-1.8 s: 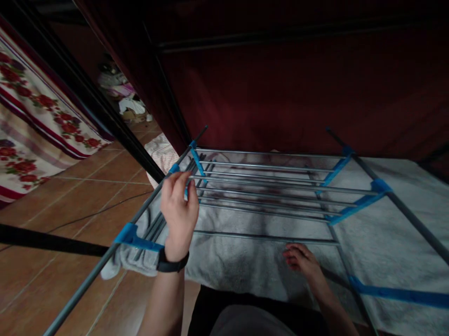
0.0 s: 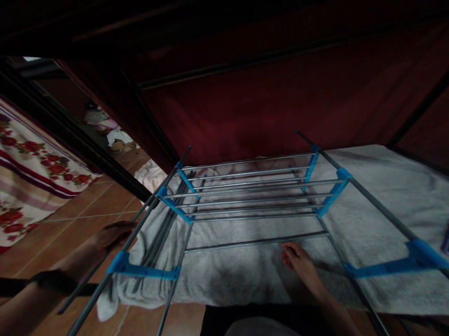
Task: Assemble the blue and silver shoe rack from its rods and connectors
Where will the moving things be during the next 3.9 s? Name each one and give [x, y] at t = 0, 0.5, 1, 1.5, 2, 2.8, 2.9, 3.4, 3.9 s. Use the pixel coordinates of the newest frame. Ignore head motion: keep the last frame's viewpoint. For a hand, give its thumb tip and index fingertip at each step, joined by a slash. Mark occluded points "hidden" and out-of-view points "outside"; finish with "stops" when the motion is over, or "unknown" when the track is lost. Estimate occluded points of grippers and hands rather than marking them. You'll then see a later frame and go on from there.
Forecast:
blue and silver shoe rack frame: [253, 201] [253, 201] [253, 201] [253, 201] [253, 201] [253, 201] [253, 201] [253, 201] [238, 203]
silver metal rod: hidden hidden hidden [242, 235] [246, 257] [246, 262] [246, 264] [245, 262] [244, 248]
right hand: [286, 248]/[282, 249] [286, 249]/[282, 249] [286, 249]/[282, 249] [285, 247]/[283, 248] [295, 254]/[291, 248] [314, 269]/[311, 271] [313, 270]/[311, 272] [316, 275]/[313, 277] [361, 285]/[369, 281]

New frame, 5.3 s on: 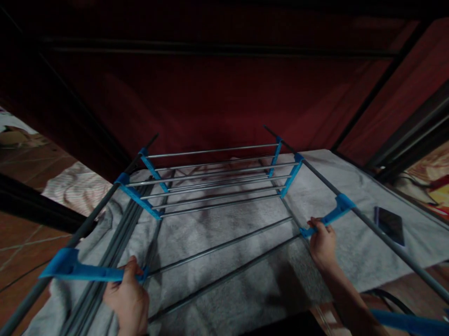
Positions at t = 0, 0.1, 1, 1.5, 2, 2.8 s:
silver metal rod: [223, 245] [223, 245] [223, 245] [225, 240] [227, 234] [215, 224]
left hand: [135, 257]/[133, 270] [135, 255]/[133, 269] [136, 278]/[117, 284] [195, 256]/[198, 248] [192, 247]/[200, 240] [200, 244]/[204, 234]
right hand: [314, 222]/[314, 222] [313, 220]/[314, 221] [309, 235]/[316, 227] [277, 254]/[269, 246] [277, 255]/[270, 251] [276, 253]/[268, 250]

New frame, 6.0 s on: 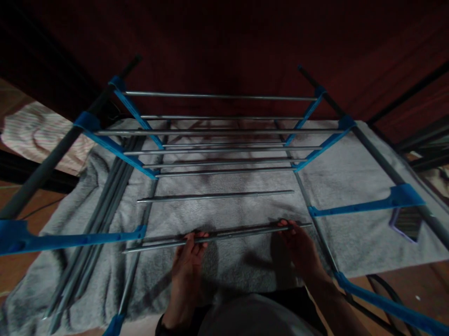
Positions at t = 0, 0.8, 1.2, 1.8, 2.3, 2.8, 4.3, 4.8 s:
silver metal rod: [221, 236] [224, 243] [233, 239] [233, 241] [235, 241] [236, 237] [234, 239] [234, 241]
left hand: [192, 237]/[194, 236] [140, 253]/[124, 252] [149, 255]/[150, 251] [164, 261]/[162, 258] [172, 248]/[167, 252] [177, 242]/[172, 247] [172, 244]/[168, 246] [178, 245]/[170, 252]
right hand: [294, 228]/[292, 224] [305, 222]/[305, 225] [301, 226]/[301, 222] [300, 222]/[299, 224] [299, 223]/[299, 225] [305, 223]/[304, 220] [316, 223]/[314, 229] [317, 223]/[315, 228]

